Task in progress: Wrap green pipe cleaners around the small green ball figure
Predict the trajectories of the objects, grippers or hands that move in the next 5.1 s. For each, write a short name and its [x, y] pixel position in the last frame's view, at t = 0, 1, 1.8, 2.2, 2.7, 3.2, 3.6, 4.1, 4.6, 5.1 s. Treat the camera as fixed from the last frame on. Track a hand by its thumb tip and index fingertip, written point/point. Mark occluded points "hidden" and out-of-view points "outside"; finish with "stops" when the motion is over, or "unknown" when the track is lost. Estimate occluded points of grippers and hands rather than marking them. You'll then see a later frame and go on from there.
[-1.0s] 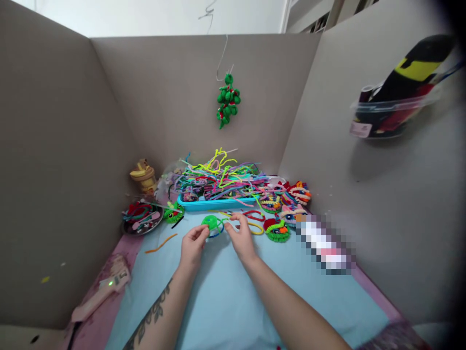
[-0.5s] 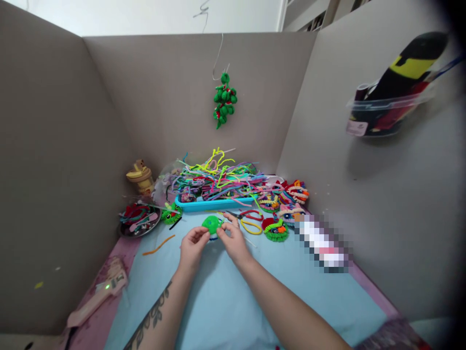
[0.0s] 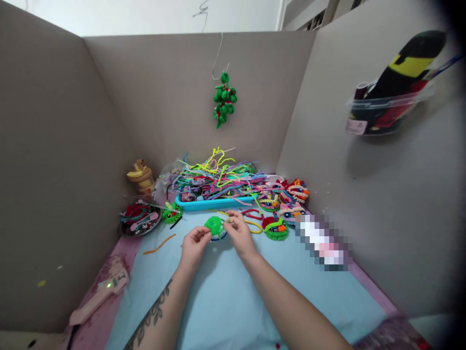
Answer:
small green ball figure with blue rim: [215, 227] [214, 224] [210, 224] [206, 224] [206, 224] [213, 226] stops
right hand: [225, 223]/[224, 227] [224, 222]/[222, 228] [219, 225]/[218, 232] [222, 227]/[217, 223] [216, 229]/[214, 223] [219, 227]/[221, 235] [217, 234]/[217, 225] [219, 230]/[220, 229] [221, 226]/[223, 231] [221, 225]/[220, 228]

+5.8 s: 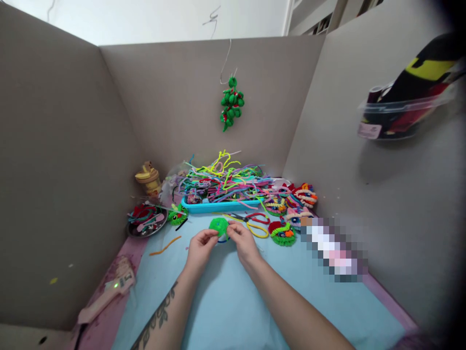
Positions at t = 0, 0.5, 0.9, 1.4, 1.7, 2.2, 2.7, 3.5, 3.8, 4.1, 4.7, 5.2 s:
left hand: [219, 237]/[217, 234] [221, 240]/[222, 235] [220, 240]/[222, 232] [212, 231]/[210, 226] [213, 233]/[212, 229] [214, 235]/[211, 223] [218, 237]/[219, 232] [213, 232]/[213, 229] [216, 234]/[219, 230] [217, 234]/[218, 230] [217, 235]/[217, 226] [217, 234]/[218, 231]
right hand: [227, 228]/[227, 231] [230, 227]/[230, 232] [225, 230]/[226, 235] [228, 227]/[228, 224] [229, 226]/[228, 224] [229, 226]/[230, 231] [224, 229]/[225, 236] [219, 235]/[218, 234] [221, 234]/[220, 233] stops

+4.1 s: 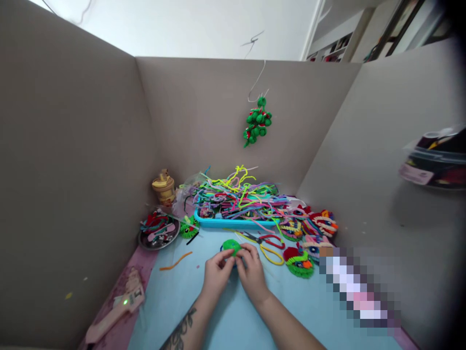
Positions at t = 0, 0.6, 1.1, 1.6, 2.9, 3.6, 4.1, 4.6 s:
right hand: [239, 258]/[235, 255] [241, 256]/[237, 256] [240, 256]/[237, 256] [248, 250]/[247, 248] [241, 214]/[246, 217] [251, 215]/[244, 211] [253, 214]/[246, 212] [250, 208]/[247, 207]

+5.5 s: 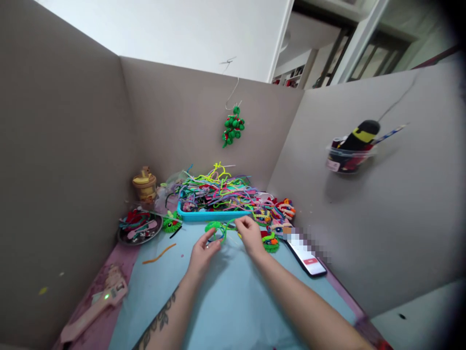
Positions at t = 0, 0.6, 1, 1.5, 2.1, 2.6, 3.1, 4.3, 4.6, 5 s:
small green ball figure with blue rim: [216, 230] [217, 237] [217, 236] [206, 228] [212, 232] [210, 229] [212, 231] [217, 236] stops
green pipe cleaner: [231, 224] [232, 234] [233, 239] [226, 237] [227, 234] [220, 241] [223, 244] [233, 269] [231, 269] [228, 272]
left hand: [220, 242]/[216, 229] [225, 244]/[221, 235] [227, 250]/[222, 235] [218, 244]/[216, 231] [220, 243]/[212, 227] stops
right hand: [237, 220]/[238, 226] [240, 233]/[239, 237] [244, 232]/[242, 235] [241, 229]/[239, 230] [242, 228]/[239, 225] [224, 243]/[218, 240] [224, 241]/[219, 240] [229, 240]/[226, 240] [228, 241]/[225, 243] [226, 243]/[222, 244]

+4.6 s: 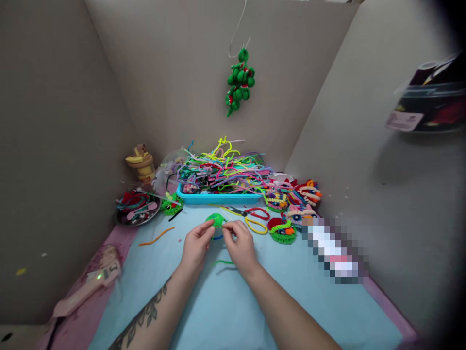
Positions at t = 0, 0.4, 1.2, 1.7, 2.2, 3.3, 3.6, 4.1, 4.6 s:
green pipe cleaner: [227, 262] [224, 265] [223, 268] [224, 267] [224, 263] [230, 266] [217, 265] [210, 269] [212, 264]
right hand: [227, 230]/[222, 231] [224, 231]/[219, 233] [223, 233]/[219, 230] [223, 235]/[214, 231] [224, 234]/[217, 231] [220, 232]/[221, 234] [219, 231]/[222, 232] [217, 234]/[218, 237] [221, 232]/[216, 233]

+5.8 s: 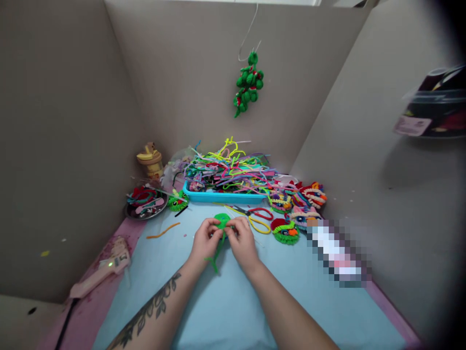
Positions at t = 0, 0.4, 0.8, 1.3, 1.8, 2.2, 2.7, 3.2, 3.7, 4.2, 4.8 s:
green pipe cleaner: [216, 257] [228, 257] [225, 260] [207, 261] [210, 264] [224, 254] [223, 255] [223, 258] [223, 259] [227, 258] [228, 258]
left hand: [224, 230]/[219, 225] [223, 229]/[219, 224] [230, 237]/[220, 225] [225, 229]/[222, 226] [227, 237]/[223, 228] [217, 228]/[219, 219] [218, 234]/[226, 220] [218, 235]/[228, 221] [218, 236]/[229, 220] [222, 236]/[231, 222] [220, 226]/[219, 218]
right hand: [229, 228]/[225, 227] [229, 227]/[226, 227] [229, 229]/[224, 230] [231, 228]/[225, 230] [227, 230]/[227, 229] [228, 224]/[226, 228] [227, 225]/[228, 232] [226, 225]/[230, 233] [226, 227]/[230, 233] [228, 230]/[232, 236] [224, 231]/[226, 231]

